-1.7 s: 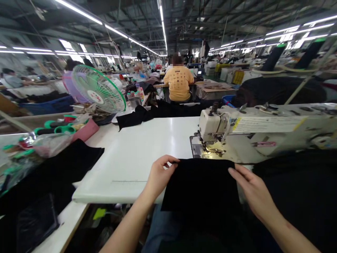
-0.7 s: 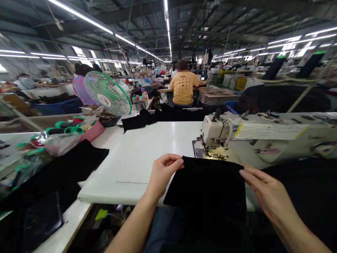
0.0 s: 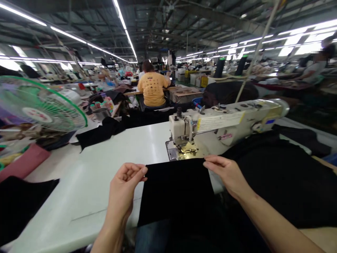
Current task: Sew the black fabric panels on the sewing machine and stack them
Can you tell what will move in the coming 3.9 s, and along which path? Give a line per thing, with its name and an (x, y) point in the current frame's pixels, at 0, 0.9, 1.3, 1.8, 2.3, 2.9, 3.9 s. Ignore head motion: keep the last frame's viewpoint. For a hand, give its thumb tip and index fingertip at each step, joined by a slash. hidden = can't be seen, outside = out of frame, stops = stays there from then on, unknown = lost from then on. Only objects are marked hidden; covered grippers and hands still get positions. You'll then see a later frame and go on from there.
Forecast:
black fabric panel: (176, 191) (170, 190) (163, 189) (169, 184) (169, 180) (165, 160) (157, 142)
left hand: (149, 168)/(139, 172) (145, 164)/(133, 170) (169, 149)/(169, 148) (176, 153)/(175, 152) (177, 149)/(177, 147) (184, 183)/(190, 178) (173, 154)/(175, 147)
right hand: (205, 163)/(204, 162) (200, 166)/(201, 163) (193, 191)/(196, 187) (202, 195)/(196, 198) (200, 193)/(193, 194) (195, 181)/(185, 177) (241, 171)/(240, 167)

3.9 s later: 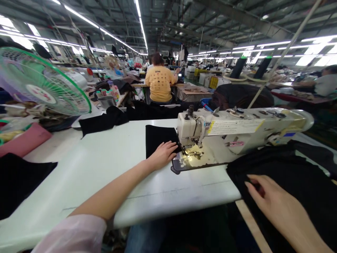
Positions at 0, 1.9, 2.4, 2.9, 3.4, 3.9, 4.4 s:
black fabric panel: (160, 138) (150, 140) stops
black fabric panel: hidden hidden (191, 222) (190, 211) (183, 181) (186, 190) (187, 191)

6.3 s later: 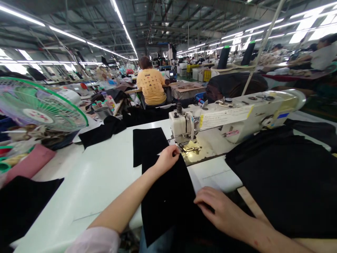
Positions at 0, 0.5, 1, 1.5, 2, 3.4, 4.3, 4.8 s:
black fabric panel: (167, 195) (169, 183) (170, 183) (164, 158) (161, 143) (134, 141) stops
black fabric panel: hidden hidden hidden hidden hidden (291, 188) (224, 181) (188, 67)
left hand: (176, 154)/(178, 155) (179, 150)/(178, 148) (180, 155)/(180, 152) (185, 179)/(191, 176) (178, 155)/(184, 154) (161, 136)/(158, 141) (200, 148)/(191, 153) unknown
right hand: (201, 204)/(196, 209) (202, 195)/(197, 199) (203, 197)/(196, 197) (194, 175)/(187, 174) (188, 156)/(182, 155) (275, 168)/(271, 170) (277, 186)/(242, 165) (330, 73)/(297, 89)

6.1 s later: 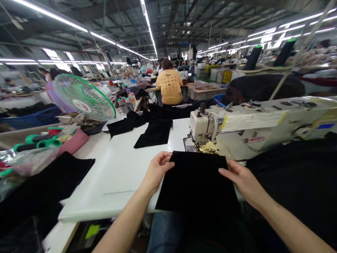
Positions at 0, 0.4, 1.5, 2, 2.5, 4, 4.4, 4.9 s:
black fabric panel: (196, 183) (198, 186) (207, 188) (196, 187) (182, 185) (183, 152) (180, 139) (175, 137)
left hand: (175, 163)/(173, 158) (173, 159)/(173, 160) (172, 161)/(161, 161) (168, 156)/(155, 161) (192, 152)/(189, 151) (199, 177)/(205, 174) (194, 157)/(199, 158) (189, 148)/(190, 141)
right hand: (218, 168)/(216, 164) (228, 164)/(226, 161) (232, 163)/(232, 162) (227, 171)/(230, 169) (218, 198)/(210, 200) (212, 178)/(203, 173) (205, 159)/(199, 158) (245, 173)/(239, 170)

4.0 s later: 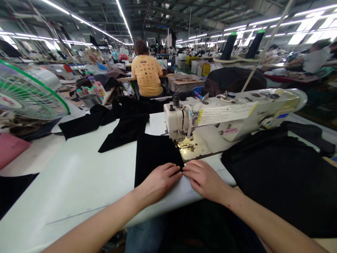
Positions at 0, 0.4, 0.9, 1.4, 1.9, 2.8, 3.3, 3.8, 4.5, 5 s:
black fabric panel: (156, 155) (153, 140) (149, 137) (131, 137) (133, 141) stops
black fabric panel: hidden hidden hidden hidden (311, 202) (228, 196) (192, 208) (171, 216) (168, 189) (178, 191)
left hand: (177, 179)/(183, 174) (171, 157)/(177, 157) (166, 147)/(167, 139) (143, 144)/(139, 133) (194, 174)/(194, 163) (185, 195)/(184, 177) unknown
right hand: (190, 178)/(181, 174) (183, 157)/(177, 157) (221, 170)/(216, 166) unknown

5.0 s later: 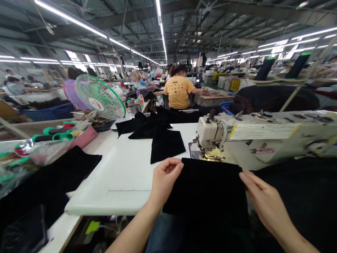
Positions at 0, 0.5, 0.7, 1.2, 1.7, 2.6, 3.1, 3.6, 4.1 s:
black fabric panel: (208, 190) (208, 191) (208, 192) (206, 190) (211, 192) (189, 189) (190, 184) (188, 158) (185, 142)
left hand: (184, 163)/(182, 164) (183, 162)/(181, 161) (183, 161)/(180, 162) (181, 160)/(172, 160) (182, 163)/(171, 165) (198, 156)/(198, 155) (200, 156)/(200, 154) (204, 186)/(213, 185) (199, 160)/(206, 160)
right hand: (239, 175)/(236, 171) (241, 174)/(242, 171) (242, 174)/(244, 171) (242, 173)/(242, 171) (245, 172)/(248, 171) (226, 207)/(219, 210) (225, 206)/(215, 203) (219, 188)/(209, 183) (210, 162)/(204, 160)

